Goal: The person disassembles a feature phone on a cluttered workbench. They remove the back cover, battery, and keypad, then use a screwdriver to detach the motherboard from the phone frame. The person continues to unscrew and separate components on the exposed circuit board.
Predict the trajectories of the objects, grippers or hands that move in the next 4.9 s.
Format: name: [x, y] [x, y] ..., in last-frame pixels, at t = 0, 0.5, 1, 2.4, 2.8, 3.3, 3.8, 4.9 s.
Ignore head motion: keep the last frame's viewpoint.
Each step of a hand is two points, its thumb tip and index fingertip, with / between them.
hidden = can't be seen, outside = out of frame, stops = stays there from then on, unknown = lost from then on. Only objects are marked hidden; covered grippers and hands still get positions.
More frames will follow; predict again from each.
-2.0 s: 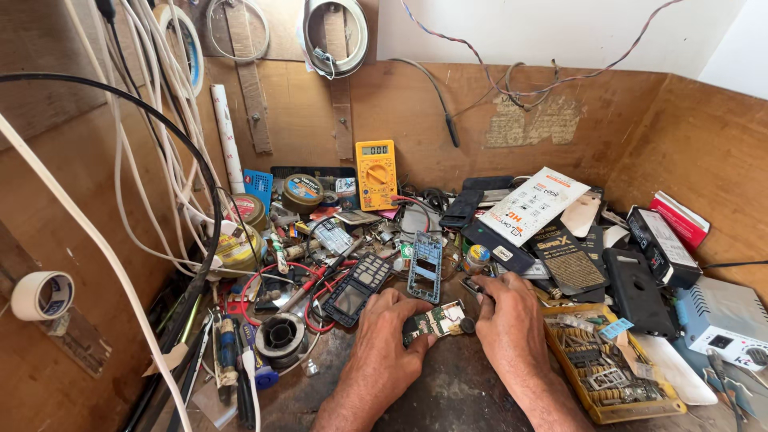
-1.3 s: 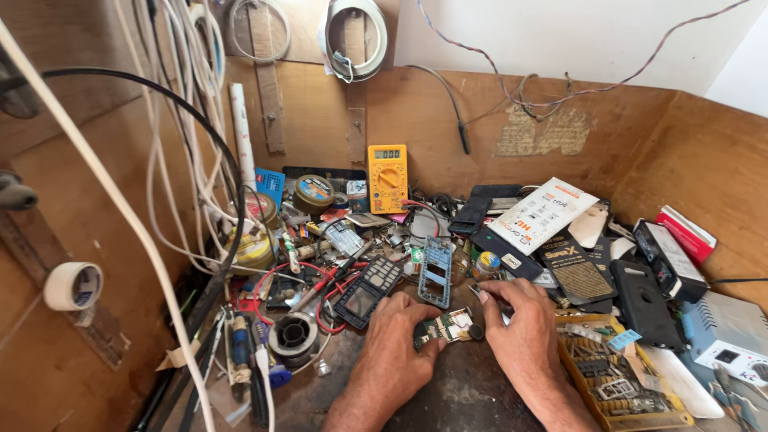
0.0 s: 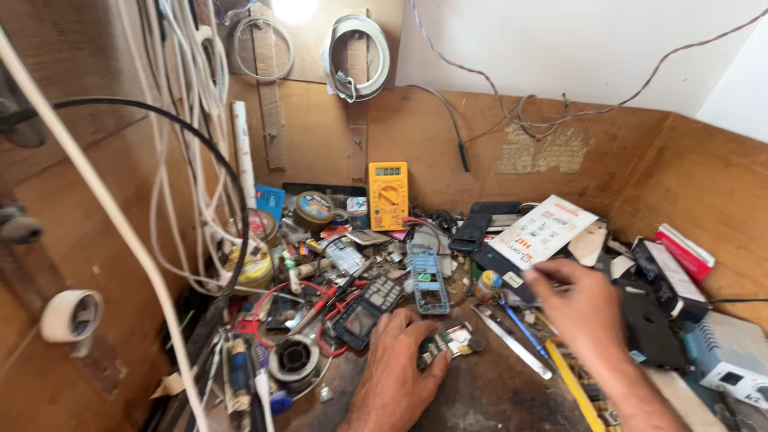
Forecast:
blue-handled screwdriver: [240, 370] [240, 370] [240, 370] [248, 348] [402, 324] [434, 333] [447, 337] [512, 345]
left hand: [447, 356]/[437, 328] [441, 347]/[432, 326] [416, 323]/[413, 298] [236, 368]/[222, 343] [368, 347]/[362, 324] [407, 353]/[405, 348] [427, 357]/[419, 349] [442, 358]/[434, 306]
right hand: [525, 272]/[534, 264] [539, 287]/[547, 281] [499, 300]/[505, 293] [459, 318]/[461, 305] [462, 313]/[468, 308] [449, 327]/[452, 325] [459, 326]/[457, 325] [498, 340]/[504, 328]

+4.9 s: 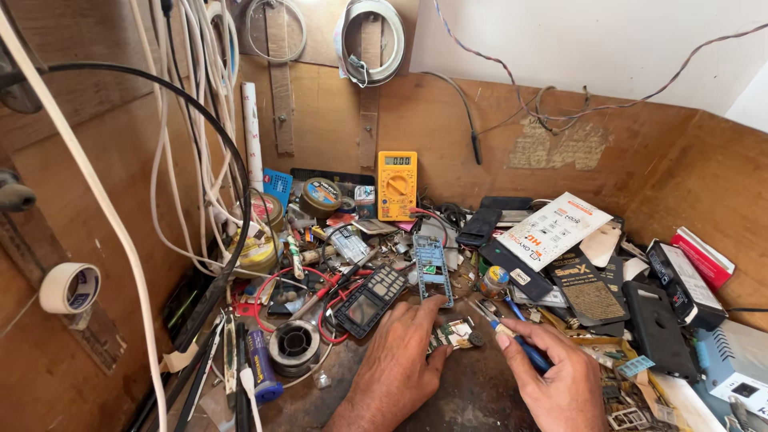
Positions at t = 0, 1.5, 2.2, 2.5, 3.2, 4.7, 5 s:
green phone circuit board: [450, 336] [443, 331] [443, 330] [443, 330] [442, 332] [435, 341] [435, 341]
blue-handled screwdriver: [516, 342] [496, 371] [500, 369] [500, 362] [557, 276] [524, 279] [516, 296]
small flux jar: [492, 284] [492, 284] [492, 284] [492, 284] [492, 284] [438, 313] [428, 312]
blue and yellow jar lid: [497, 276] [497, 276] [497, 276] [497, 276] [497, 276] [515, 284] [511, 302]
left hand: [445, 351]/[439, 298] [442, 344]/[432, 297] [442, 344]/[430, 294] [442, 345]/[430, 295] [453, 341]/[433, 293] [422, 299]/[440, 296] [409, 291]/[433, 292]
right hand: [502, 336]/[509, 324] [481, 369]/[483, 345] [486, 367]/[486, 345] [487, 359]/[488, 338] [559, 282]/[554, 278] [497, 293]/[524, 283] [522, 307]/[519, 285]

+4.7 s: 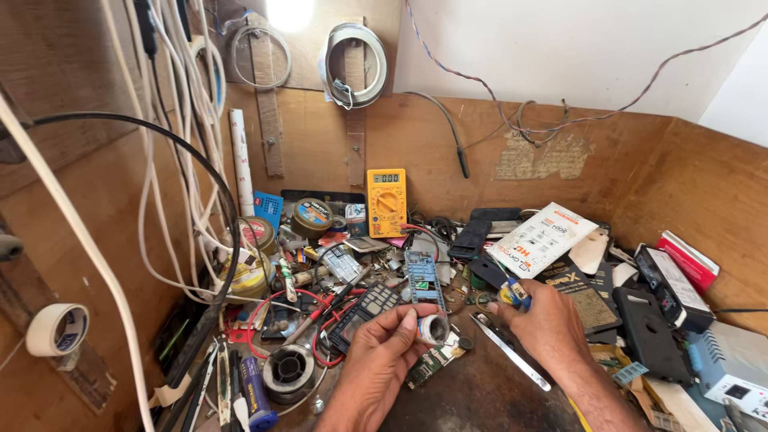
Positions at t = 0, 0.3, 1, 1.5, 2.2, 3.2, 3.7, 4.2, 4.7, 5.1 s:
blue-handled screwdriver: [516, 289] [508, 308] [502, 370] [502, 376] [512, 372] [505, 374] [504, 379] [499, 388] [502, 391] [551, 303]
small flux jar: [432, 329] [422, 329] [421, 328] [422, 328] [416, 321] [419, 324] [421, 325] [422, 324] stops
blue and yellow jar lid: [508, 295] [503, 314] stops
left hand: [416, 315]/[434, 311] [403, 307]/[426, 308] [404, 307]/[426, 307] [406, 308]/[428, 308] [397, 302]/[421, 302] [400, 308]/[424, 321] [403, 309]/[423, 318] [406, 310]/[424, 320] [408, 309]/[425, 320] [406, 306]/[424, 311]
right hand: [491, 304]/[517, 294] [514, 319]/[511, 296] [482, 372]/[477, 352] [479, 373]/[474, 354] [504, 370]/[498, 359] [486, 370]/[492, 354] [485, 377]/[489, 356] [483, 387]/[480, 359] [495, 389]/[489, 365] [544, 312]/[550, 295]

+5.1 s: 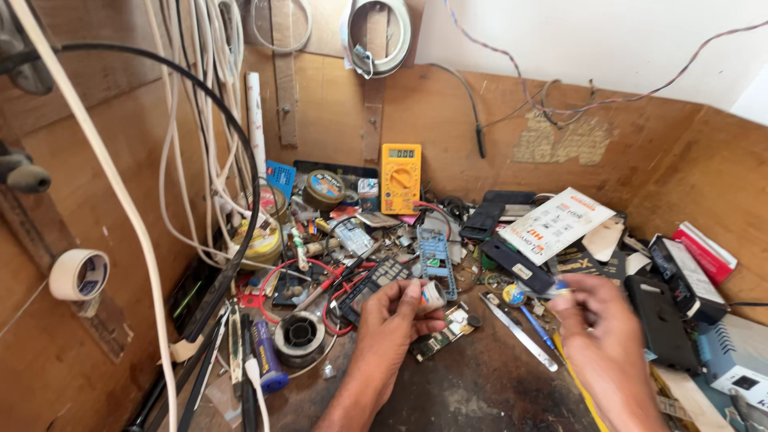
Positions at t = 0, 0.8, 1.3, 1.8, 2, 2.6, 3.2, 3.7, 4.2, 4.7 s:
green phone circuit board: [443, 335] [443, 335] [443, 335] [443, 335] [443, 335] [443, 335] [443, 335] [454, 325] [454, 319] [468, 322]
blue-handled screwdriver: [560, 288] [534, 291] [494, 306] [491, 308] [489, 310] [461, 304] [455, 301] [492, 262] [507, 274] [523, 291]
small flux jar: [430, 296] [439, 297] [441, 298] [439, 298] [442, 300] [432, 305] [432, 294] [473, 267] stops
blue and yellow jar lid: [514, 294] [493, 280] [457, 293] [454, 294] [454, 295] hidden hidden hidden [475, 252] [475, 252]
left hand: [414, 283]/[431, 290] [420, 287]/[442, 289] [425, 286]/[446, 289] [425, 284]/[446, 286] [428, 284]/[446, 286] [425, 288]/[434, 283] [418, 283]/[431, 277] [455, 308]/[441, 294] [458, 331]/[440, 293] [450, 329]/[435, 292]
right hand: [553, 296]/[560, 280] [499, 295]/[503, 285] [464, 309]/[464, 291] [461, 311]/[466, 292] [460, 313]/[465, 290] [438, 299]/[455, 298] [433, 302]/[444, 284] [467, 272]/[488, 254] [510, 281]/[509, 258] [652, 308]/[658, 293]

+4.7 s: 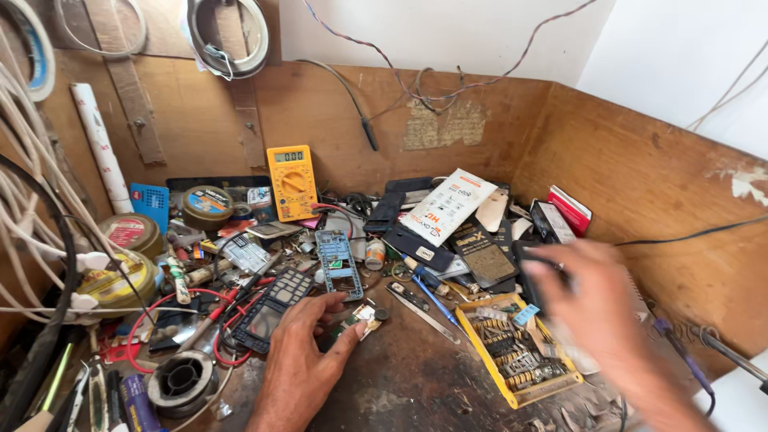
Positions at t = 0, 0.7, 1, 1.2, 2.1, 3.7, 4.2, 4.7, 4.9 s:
purple soldering iron: [679, 348] [679, 348] hidden hidden hidden [680, 350] [626, 349] [533, 349] [475, 349]
left hand: [360, 327]/[343, 293] [348, 323]/[336, 299] [347, 326]/[337, 296] [348, 325]/[338, 296] [364, 340]/[344, 297] [369, 332]/[346, 304] [332, 274]/[339, 296] [349, 297]/[342, 297] [354, 310]/[340, 299]
right hand: [530, 267]/[534, 253] [698, 357]/[664, 335] [642, 330]/[649, 331] [627, 330]/[642, 329] [625, 323]/[647, 330] [672, 364]/[657, 321] unknown

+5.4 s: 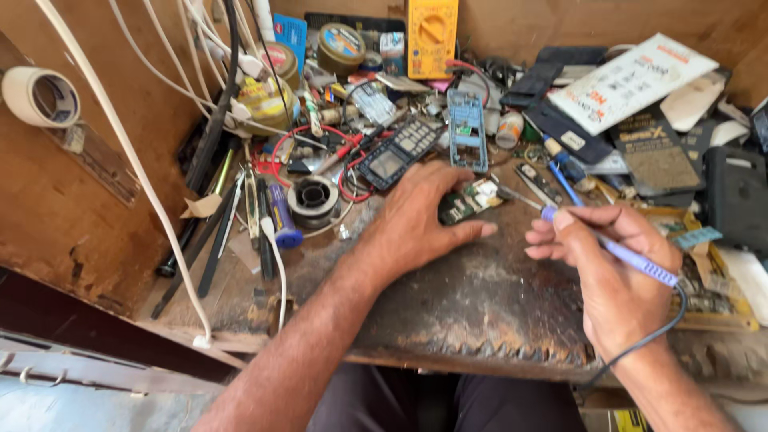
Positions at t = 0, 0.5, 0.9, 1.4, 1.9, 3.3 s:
purple soldering iron: [606, 245] [601, 261] [588, 257] [589, 254] [586, 245] [583, 252]
left hand: [489, 230]/[468, 175] [466, 225]/[463, 176] stops
right hand: [566, 219]/[563, 217] [556, 239]/[549, 227] [542, 230]/[539, 226] [542, 235]/[539, 227] [538, 227]/[542, 212] [539, 236]/[538, 223]

